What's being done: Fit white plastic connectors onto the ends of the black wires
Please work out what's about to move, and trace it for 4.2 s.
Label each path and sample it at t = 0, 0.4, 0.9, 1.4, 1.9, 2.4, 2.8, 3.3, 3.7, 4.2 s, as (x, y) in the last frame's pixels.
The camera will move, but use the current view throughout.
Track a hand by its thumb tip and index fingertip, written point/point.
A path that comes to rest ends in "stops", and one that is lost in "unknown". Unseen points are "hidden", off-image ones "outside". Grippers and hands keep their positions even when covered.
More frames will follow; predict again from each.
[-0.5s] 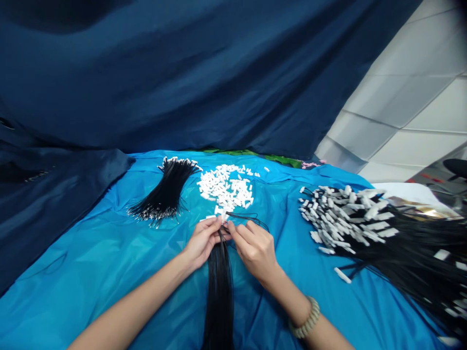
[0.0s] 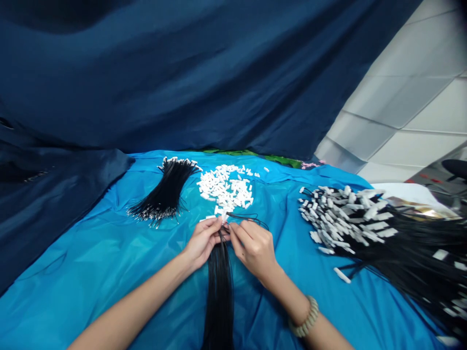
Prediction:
left hand: (224, 220)/(227, 222) (225, 221)/(228, 224) (223, 218)/(226, 220) (214, 212)/(217, 214) (214, 211)/(219, 215) (216, 212)/(220, 217) (221, 217)/(225, 221) stops
right hand: (232, 230)/(229, 231) (232, 230)/(229, 233) (232, 231)/(225, 223) (229, 254)/(217, 247) (241, 232)/(233, 229) (261, 217)/(255, 214) (233, 228)/(230, 227) stops

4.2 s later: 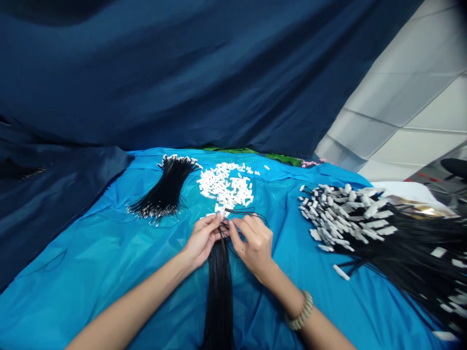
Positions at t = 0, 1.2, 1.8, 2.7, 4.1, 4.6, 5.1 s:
right hand: (232, 225)/(230, 226) (228, 244)/(219, 237) (240, 231)/(231, 229) (224, 241)/(218, 238) (243, 224)/(237, 218) (234, 226)/(230, 226) (234, 226)/(231, 228)

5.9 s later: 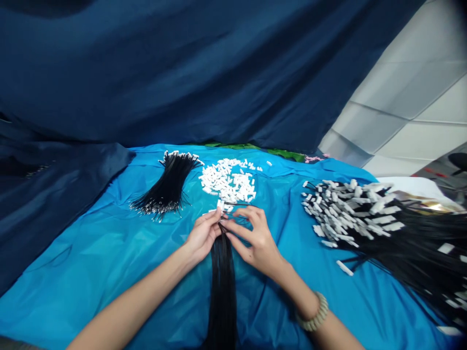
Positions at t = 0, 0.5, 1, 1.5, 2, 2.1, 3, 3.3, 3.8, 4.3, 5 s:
black wire harness with white connectors: (233, 213) (238, 212) (243, 219) (237, 218) (236, 217) (236, 217) (239, 215) (239, 216) (239, 215) (236, 216) (234, 216)
right hand: (233, 235)/(224, 225) (229, 243)/(222, 241) (273, 207)/(271, 202) (244, 224)/(237, 221) (240, 225)/(235, 220) (240, 225)/(235, 220) (240, 231)/(231, 223) (241, 231)/(232, 224) (239, 231)/(233, 224) (239, 223)/(236, 220) (239, 220)/(235, 222)

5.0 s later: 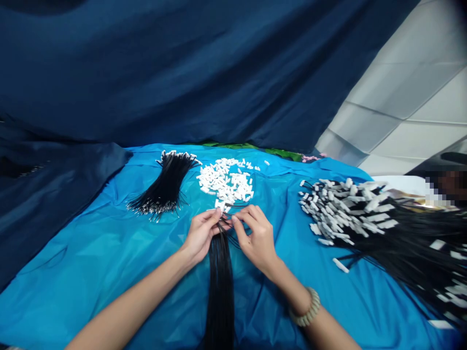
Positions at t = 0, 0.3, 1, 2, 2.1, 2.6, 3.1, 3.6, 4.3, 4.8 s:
left hand: (222, 210)/(227, 214) (222, 210)/(227, 215) (223, 211)/(227, 215) (223, 212)/(227, 215) (223, 212)/(227, 215) (224, 212)/(227, 215) (224, 213)/(227, 215) (224, 213)/(228, 215) (213, 205)/(218, 208) (212, 204)/(217, 209)
right hand: (237, 219)/(232, 221) (236, 218)/(232, 221) (236, 218)/(232, 224) (235, 220)/(231, 224) (235, 219)/(232, 224) (235, 219)/(233, 226) (235, 218)/(233, 225) (234, 220)/(232, 226) (230, 242)/(218, 236) (250, 221)/(246, 220)

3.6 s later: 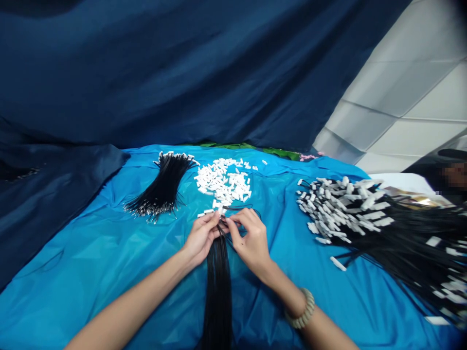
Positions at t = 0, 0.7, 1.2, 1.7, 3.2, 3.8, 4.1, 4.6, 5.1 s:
left hand: (221, 213)/(225, 216) (210, 206)/(215, 209) (209, 205)/(214, 209) (215, 209)/(220, 212) (222, 214)/(225, 217) (206, 203)/(210, 206) (212, 207)/(216, 210) stops
right hand: (230, 220)/(229, 226) (227, 242)/(215, 236) (246, 221)/(242, 220) (236, 223)/(232, 221) (231, 226)/(226, 223) (254, 212)/(250, 199) (250, 213)/(245, 202) (241, 218)/(237, 219) (242, 219)/(237, 220)

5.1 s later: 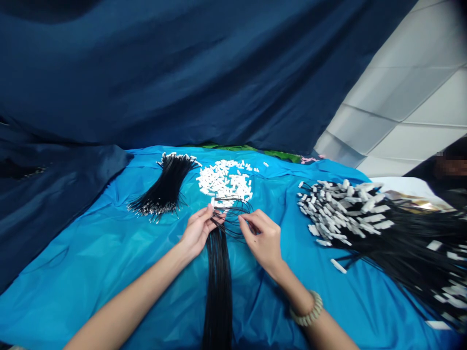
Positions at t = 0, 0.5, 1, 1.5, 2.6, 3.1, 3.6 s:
black wire harness with white connectors: (233, 217) (232, 215) (230, 217) (230, 216) (236, 221) (267, 212) (328, 255)
left hand: (213, 205)/(218, 210) (219, 210)/(222, 213) (220, 211)/(224, 214) (220, 211)/(225, 214) (226, 216)/(227, 214) (225, 215)/(226, 211) (256, 247)/(256, 242)
right hand: (243, 220)/(239, 220) (233, 221)/(228, 218) (234, 219)/(230, 222) (234, 219)/(230, 222) (248, 214)/(242, 210) (340, 210)/(332, 211) (442, 283)/(425, 273)

